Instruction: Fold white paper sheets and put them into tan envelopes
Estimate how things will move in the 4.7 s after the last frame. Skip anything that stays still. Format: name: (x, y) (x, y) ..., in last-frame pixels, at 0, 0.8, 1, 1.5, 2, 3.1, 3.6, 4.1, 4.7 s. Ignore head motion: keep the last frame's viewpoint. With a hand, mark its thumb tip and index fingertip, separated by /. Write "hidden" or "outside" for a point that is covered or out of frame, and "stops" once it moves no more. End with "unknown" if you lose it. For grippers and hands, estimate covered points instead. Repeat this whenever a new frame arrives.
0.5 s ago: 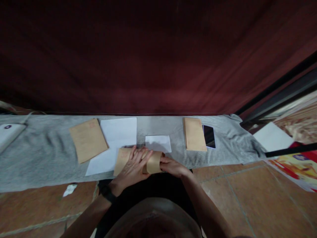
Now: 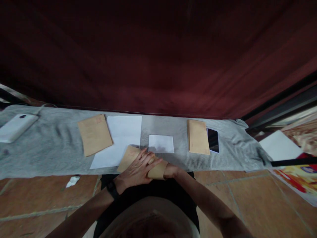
tan envelope: (142, 164) (146, 166) (146, 166) (140, 161) (130, 155) (129, 156) (131, 158) (135, 159) (136, 159)
folded white paper: (161, 144) (161, 144) (161, 144) (161, 144) (161, 144) (162, 147) (161, 150) (158, 149) (158, 153)
left hand: (150, 177)/(161, 160) (142, 176)/(154, 160) (141, 175)/(154, 160) (139, 167)/(145, 150) (132, 163)/(133, 145) (134, 164)/(132, 146) (137, 166)/(136, 147) (140, 168)/(141, 149) (141, 169)/(142, 149)

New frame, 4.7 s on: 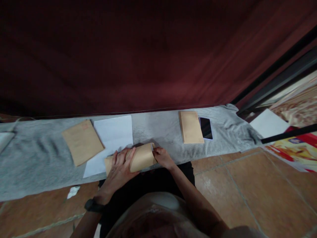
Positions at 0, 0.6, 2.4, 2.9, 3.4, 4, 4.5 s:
tan envelope: (130, 160) (136, 147) (146, 140) (152, 138) (152, 133) stops
folded white paper: (153, 150) (159, 141) hidden hidden hidden hidden hidden
left hand: (137, 169)/(134, 149) (134, 163)/(138, 163) (155, 155)/(153, 151) (154, 154)/(151, 149) (148, 149)/(146, 140) (149, 153)/(151, 146) (147, 155)/(152, 148)
right hand: (152, 153)/(153, 158) (158, 146)/(158, 154) unknown

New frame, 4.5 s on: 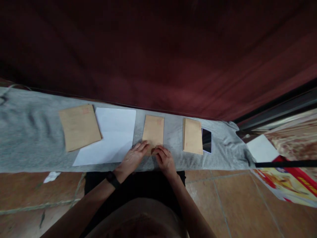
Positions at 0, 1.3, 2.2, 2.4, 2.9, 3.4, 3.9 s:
left hand: (144, 155)/(151, 149) (159, 134)/(163, 127) (146, 156)/(150, 149) (148, 156)/(151, 148) (111, 170)/(115, 158) (113, 160)/(125, 151) (123, 161)/(127, 152)

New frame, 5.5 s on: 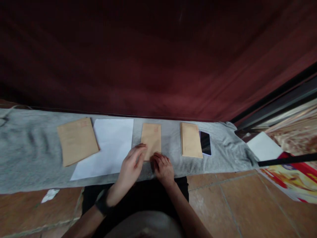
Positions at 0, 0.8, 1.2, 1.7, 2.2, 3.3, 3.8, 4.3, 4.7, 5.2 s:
left hand: (145, 155)/(149, 147) (150, 156)/(154, 148) (144, 160)/(150, 155) (144, 160)/(150, 155) (144, 161)/(150, 155) (143, 173)/(148, 160) (157, 150)/(161, 142) (160, 134)/(162, 127) (157, 149)/(159, 140) (151, 175)/(151, 158)
right hand: (155, 164)/(153, 157) (155, 162)/(152, 158) (156, 160)/(153, 158) (146, 169)/(146, 159) (151, 168)/(150, 158) (146, 170)/(147, 159) (150, 170)/(150, 160) stops

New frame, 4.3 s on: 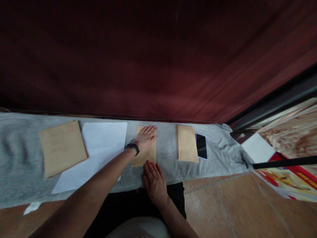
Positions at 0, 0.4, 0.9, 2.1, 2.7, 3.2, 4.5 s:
tan envelope: (145, 146) (145, 146) (145, 145) (145, 147) (144, 146) (144, 146) (152, 147)
left hand: (155, 138)/(157, 130) (151, 154)/(154, 144) (145, 183)/(145, 164) (146, 183)/(146, 166) (139, 180)/(144, 165) (136, 176)/(139, 164) (150, 168)/(149, 165)
right hand: (145, 177)/(144, 165) (145, 177)/(144, 166) (147, 178)/(145, 166) (142, 144)/(143, 135) (137, 180)/(139, 164) (142, 179)/(145, 165) (152, 165)/(148, 167)

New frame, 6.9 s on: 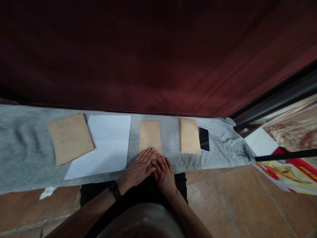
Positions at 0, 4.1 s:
left hand: (155, 169)/(156, 154) (148, 169)/(149, 158)
right hand: (155, 169)/(153, 159) (159, 156)/(156, 147)

